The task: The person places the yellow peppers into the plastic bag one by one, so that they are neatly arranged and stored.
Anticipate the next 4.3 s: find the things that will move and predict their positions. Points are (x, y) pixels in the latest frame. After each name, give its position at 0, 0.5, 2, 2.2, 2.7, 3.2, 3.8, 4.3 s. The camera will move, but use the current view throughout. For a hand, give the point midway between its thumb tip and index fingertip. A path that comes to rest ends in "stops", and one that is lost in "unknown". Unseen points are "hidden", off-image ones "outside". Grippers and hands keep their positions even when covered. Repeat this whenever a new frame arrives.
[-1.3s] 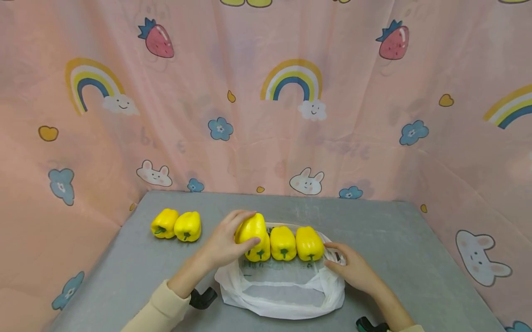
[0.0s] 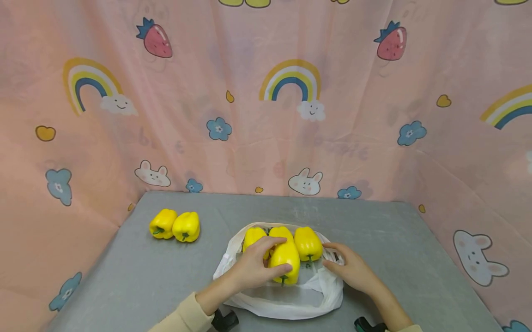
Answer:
yellow bell pepper: (285, 263) (298, 275) (311, 283) stops
left hand: (297, 251) (310, 262) (316, 266) (312, 266) (296, 261) (278, 246) (249, 228) (225, 218)

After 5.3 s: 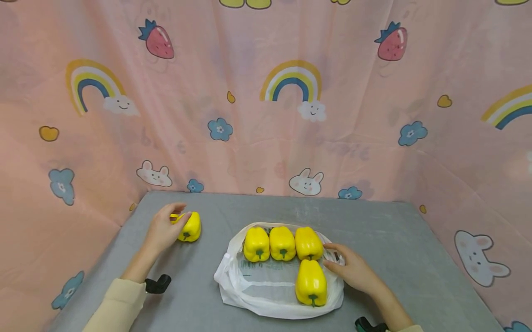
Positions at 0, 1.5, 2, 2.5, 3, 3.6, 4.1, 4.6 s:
yellow bell pepper: (190, 227) (196, 227) (197, 228) (202, 228) (210, 228) (222, 227) (234, 229) (246, 239)
left hand: (197, 210) (208, 219) (209, 219) (214, 220) (222, 220) (235, 219) (247, 223) (260, 231)

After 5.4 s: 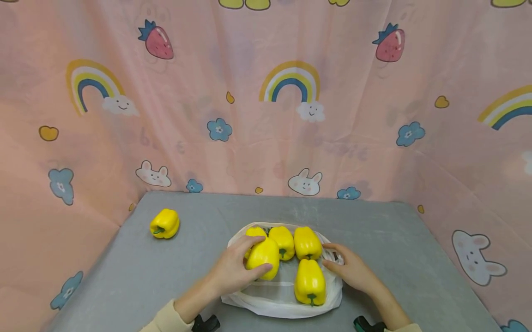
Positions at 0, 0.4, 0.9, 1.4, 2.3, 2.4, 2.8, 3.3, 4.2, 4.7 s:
yellow bell pepper: (263, 258) (271, 270) (276, 278) (279, 278) stops
left hand: (277, 250) (284, 260) (289, 265) (291, 264) (279, 255) (276, 253) (261, 243) (239, 228) (201, 214) (183, 207)

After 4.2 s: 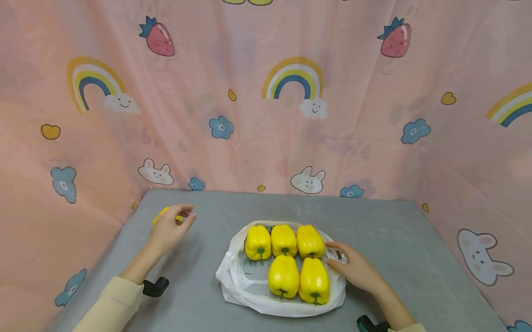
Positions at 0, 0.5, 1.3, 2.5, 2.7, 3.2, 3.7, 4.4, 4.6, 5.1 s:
yellow bell pepper: (164, 218) (164, 218) (164, 218) (169, 223) (169, 223) (172, 224) (179, 224) (195, 225) (199, 225) (206, 227)
left hand: (203, 212) (185, 206) (171, 206) (181, 213) (180, 213) (183, 214) (191, 215) (206, 217) (210, 217) (218, 218)

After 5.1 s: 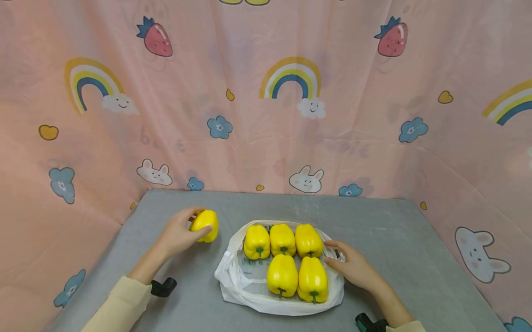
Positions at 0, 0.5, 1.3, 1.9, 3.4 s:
yellow bell pepper: (205, 226) (213, 226) (228, 233) (237, 248) hidden
left hand: (216, 218) (225, 219) (241, 226) (251, 240) unknown

